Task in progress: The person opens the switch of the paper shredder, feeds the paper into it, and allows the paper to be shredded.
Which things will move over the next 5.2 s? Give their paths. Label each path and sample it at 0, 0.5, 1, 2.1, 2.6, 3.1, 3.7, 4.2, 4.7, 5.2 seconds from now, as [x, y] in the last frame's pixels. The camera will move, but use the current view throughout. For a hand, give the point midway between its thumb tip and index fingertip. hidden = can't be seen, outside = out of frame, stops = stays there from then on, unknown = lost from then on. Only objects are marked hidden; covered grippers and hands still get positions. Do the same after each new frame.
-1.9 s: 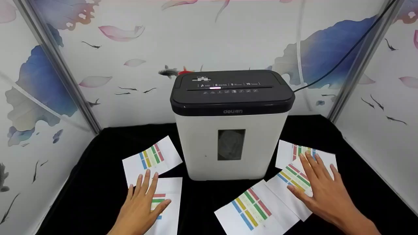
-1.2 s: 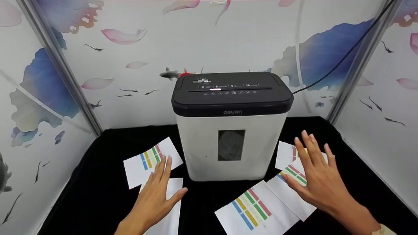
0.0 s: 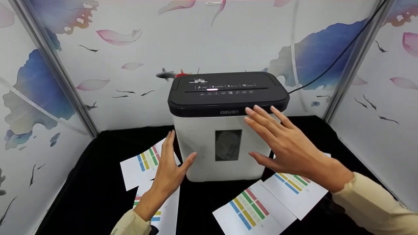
left hand: [188, 143] [187, 134] [188, 128] [189, 127] unknown
right hand: [251, 137] [228, 122] [214, 103] [200, 85] [196, 85] [196, 86] [195, 86] [198, 87] [196, 87] [194, 88]

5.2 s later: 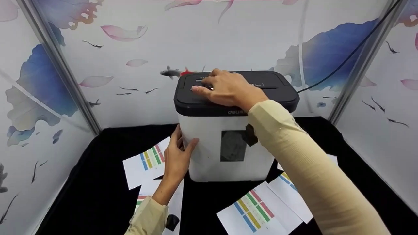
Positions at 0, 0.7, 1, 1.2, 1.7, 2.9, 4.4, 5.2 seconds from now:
white paper sheet with colored bars: [259, 213] [259, 213] [259, 213] [259, 213] [259, 213] [259, 213] [258, 214] [245, 209]
left hand: [191, 131] [190, 146] [192, 156] [195, 159] [202, 174] [218, 209] [227, 214] [214, 207]
right hand: [201, 87] [211, 97] [217, 108] [222, 113] [235, 130] [260, 167] [275, 196] [271, 195]

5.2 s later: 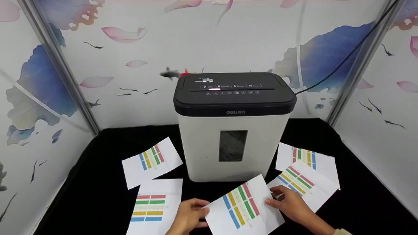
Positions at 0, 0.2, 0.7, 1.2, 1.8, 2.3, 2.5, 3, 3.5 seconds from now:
white paper sheet with colored bars: [244, 209] [242, 209] [240, 207] [238, 198] [234, 179] [233, 163] [232, 159] [232, 136] [230, 106]
left hand: [213, 207] [212, 205] [209, 197] [209, 191] [199, 169] [196, 154] [195, 148] [193, 129] [186, 100]
right hand: [269, 195] [268, 196] [270, 196] [273, 189] [271, 172] [274, 159] [274, 154] [275, 131] [275, 104]

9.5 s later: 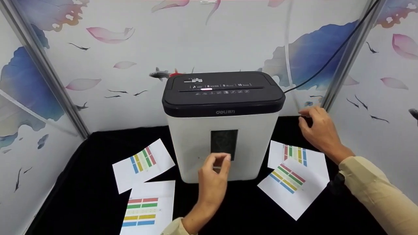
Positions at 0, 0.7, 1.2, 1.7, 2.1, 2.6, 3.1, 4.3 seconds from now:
left hand: [232, 157] [253, 183] [258, 189] [269, 194] [272, 194] [272, 191] [271, 192] [262, 191]
right hand: [302, 117] [302, 136] [301, 146] [302, 158] [305, 164] [308, 169] stops

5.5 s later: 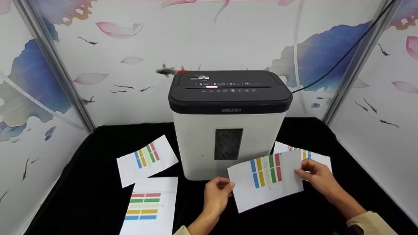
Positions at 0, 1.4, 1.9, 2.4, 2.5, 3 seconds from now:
white paper sheet with colored bars: [266, 179] [239, 158] [235, 139] [236, 116] [235, 111] [231, 82]
left hand: [236, 182] [201, 159] [195, 136] [193, 115] [192, 109] [188, 81]
right hand: [298, 170] [281, 155] [280, 139] [282, 116] [281, 111] [276, 83]

